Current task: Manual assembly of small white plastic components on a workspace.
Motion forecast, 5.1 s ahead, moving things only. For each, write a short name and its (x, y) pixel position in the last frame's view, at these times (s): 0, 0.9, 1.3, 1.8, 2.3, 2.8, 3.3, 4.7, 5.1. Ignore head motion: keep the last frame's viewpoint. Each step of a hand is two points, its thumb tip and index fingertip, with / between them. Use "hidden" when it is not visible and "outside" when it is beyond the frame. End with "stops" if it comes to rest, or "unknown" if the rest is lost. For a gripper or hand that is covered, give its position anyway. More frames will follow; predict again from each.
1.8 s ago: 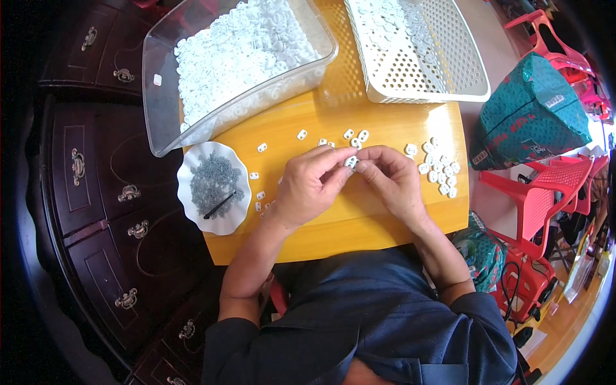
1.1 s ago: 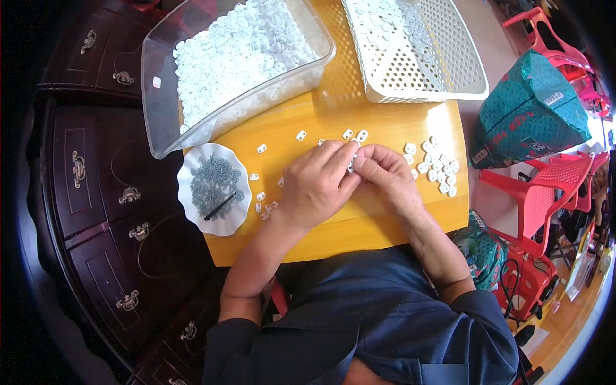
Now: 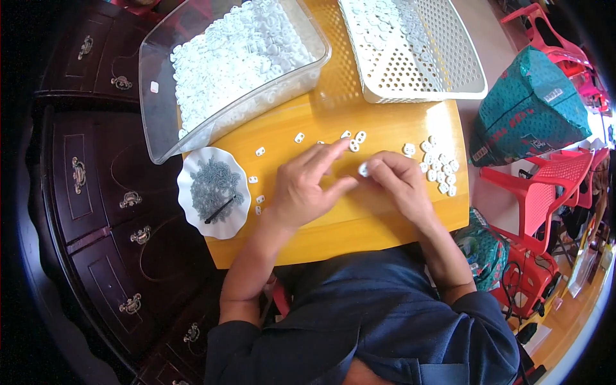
small white two-hole plastic insert: (346, 135) (346, 135) (346, 146) (346, 160) (347, 174) (342, 176) (343, 175) (382, 158) (387, 159)
white oval two-hole plastic housing: (360, 137) (360, 137) (360, 137) (360, 137) (360, 137) (360, 137) (360, 137) (360, 137) (375, 133)
white oval two-hole plastic housing: (354, 145) (350, 143) hidden hidden hidden hidden hidden (367, 152) (367, 152)
tiny metal spring: hidden hidden hidden hidden (333, 165) (338, 168) (337, 169) (380, 153) (385, 152)
left hand: (349, 177)/(347, 148) (338, 157)/(334, 156) (318, 176)/(317, 175) (321, 173)/(324, 167) (328, 167)/(332, 163) (333, 171)/(338, 163) (333, 170)/(337, 159) (348, 144)/(355, 128) (363, 137)/(365, 129)
right hand: (372, 164)/(365, 174) (358, 144)/(363, 140) (344, 132)/(351, 130) (347, 139)/(352, 136) (353, 171)/(346, 167) (347, 172)/(349, 165) (348, 171)/(352, 166) (385, 157)/(393, 152) (392, 157)/(398, 151)

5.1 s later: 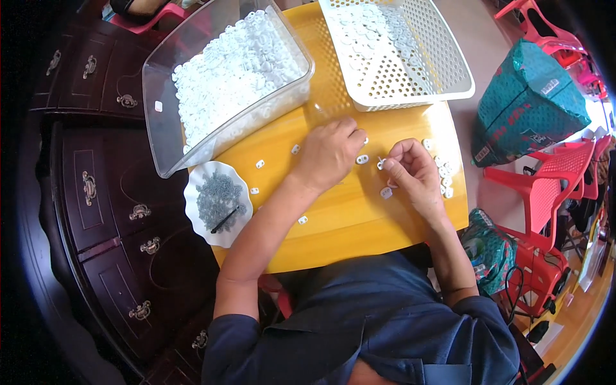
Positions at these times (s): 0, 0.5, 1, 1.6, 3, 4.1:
small white two-hole plastic insert: (381, 165) (379, 162) (363, 168) (358, 173) (359, 176) (360, 181)
white oval two-hole plastic housing: (365, 141) (353, 144) (349, 153) (350, 165) (352, 168) (352, 172)
left hand: (359, 145)/(360, 137) (349, 145)/(349, 141) (341, 153)/(353, 146) (344, 161)/(351, 158) (348, 162)/(354, 159) (348, 167)/(354, 165)
right hand: (386, 163)/(392, 157) (385, 160)/(390, 154) (369, 165)/(372, 158) (363, 170)/(366, 163) (364, 172)/(367, 164) (363, 177)/(365, 169)

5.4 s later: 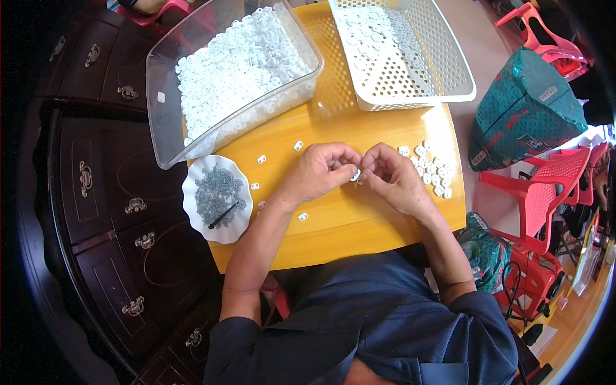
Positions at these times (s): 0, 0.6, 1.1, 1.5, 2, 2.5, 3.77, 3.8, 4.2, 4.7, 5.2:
small white two-hole plastic insert: (359, 179) (358, 175) (360, 169) (361, 164) (359, 167) (359, 167) hidden hidden hidden hidden (356, 164)
white oval two-hole plastic housing: (355, 175) (355, 170) (360, 162) (362, 160) (360, 163) (359, 164) (362, 165) (363, 165) (361, 165) (362, 164) (356, 161)
left hand: (355, 169)/(359, 165) (355, 164)/(357, 156) (362, 170)/(358, 152) (363, 172)/(364, 147) (363, 173)/(362, 152) (359, 170)/(361, 150) (362, 166)/(359, 171) (362, 166)/(359, 172) (359, 166)/(352, 173) (361, 162)/(353, 160) (358, 171)/(360, 147)
right hand: (363, 176)/(367, 169) (363, 170)/(364, 164) (363, 164)/(361, 161) (368, 157)/(364, 156) (369, 157)/(363, 164) (367, 157)/(362, 162) (370, 153)/(364, 156) (369, 153)/(364, 156) (369, 152)/(364, 157) (369, 153)/(363, 158) (366, 157)/(360, 162)

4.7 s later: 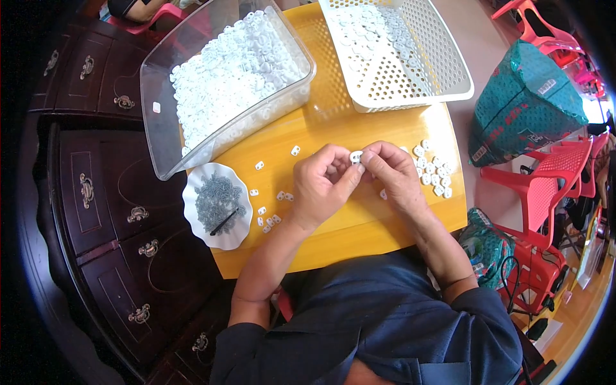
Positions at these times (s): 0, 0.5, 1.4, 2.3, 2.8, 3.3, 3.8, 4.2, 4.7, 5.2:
white oval two-hole plastic housing: (360, 167) (354, 164) (358, 169) (362, 168) (398, 156) stops
left hand: (359, 166)/(351, 163) (357, 174)/(357, 151) (359, 173)/(359, 160) (361, 175)/(362, 162) (351, 180)/(349, 178) (342, 186)/(337, 187) (342, 217)/(339, 216) (341, 223)/(347, 218) (331, 215)/(325, 211) (329, 211)/(324, 209)
right hand: (366, 155)/(361, 161) (364, 160)/(358, 165) (366, 167)/(363, 170) (373, 165)/(370, 170) (405, 156)/(409, 160) (409, 154)/(414, 152) (344, 171)/(350, 167) (328, 174)/(332, 170) stops

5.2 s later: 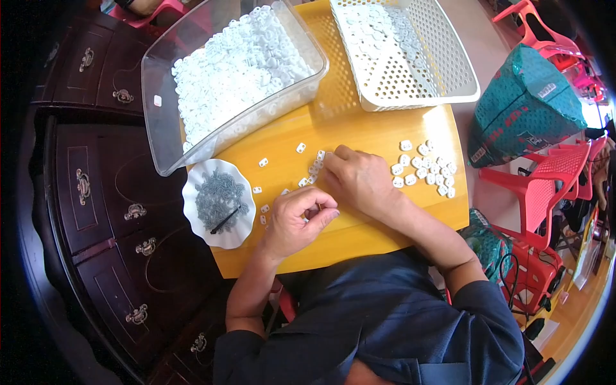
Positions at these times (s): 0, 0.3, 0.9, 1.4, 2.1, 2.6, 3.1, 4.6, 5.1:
small white two-hole plastic insert: hidden hidden hidden hidden hidden hidden (338, 187) (357, 181) (353, 182)
small white two-hole plastic insert: hidden hidden hidden hidden (328, 169) (324, 127) stops
tiny metal spring: hidden hidden hidden hidden hidden hidden (326, 187) (350, 182) (348, 184)
left hand: (334, 209)/(330, 207) (334, 209)/(328, 207) (331, 207)/(326, 203) (329, 205)/(326, 201) (325, 204)/(322, 199) (324, 204)/(322, 200) (320, 191)/(322, 185) (343, 182)/(343, 168) (342, 184)/(341, 168)
right hand: (332, 175)/(339, 171) (329, 173)/(337, 166) (332, 175)/(339, 171) (336, 176)/(340, 173) (335, 176)/(338, 169) (335, 167)/(340, 166) (343, 176)/(339, 180) (362, 181)/(359, 179) (357, 182)/(357, 181)

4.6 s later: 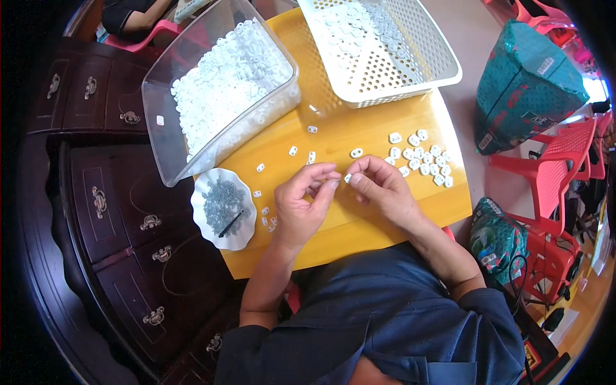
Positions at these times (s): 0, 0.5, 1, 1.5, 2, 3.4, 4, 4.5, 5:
white oval two-hole plastic housing: (357, 152) (357, 152) (357, 152) (357, 152) (357, 152) (374, 175) (392, 196) (376, 188) (359, 179)
small white two-hole plastic insert: (347, 178) (344, 179) (345, 179) (346, 178) (354, 175) (386, 146) (383, 144) (374, 152) (371, 158)
left hand: (333, 180)/(332, 166) (333, 181)/(330, 167) (335, 181)/(333, 166) (338, 179)/(337, 165) (345, 179)/(345, 160) (372, 173)/(375, 163) (392, 201)/(392, 193) (382, 204)/(387, 199) (359, 185)/(359, 171)
right hand: (352, 177)/(350, 175) (348, 179)/(349, 177) (349, 182)/(350, 178) (349, 179)/(350, 179) (358, 175)/(359, 172) (392, 145)/(390, 147) (388, 146)/(387, 145) (377, 152)/(379, 149) (375, 158)/(376, 156)

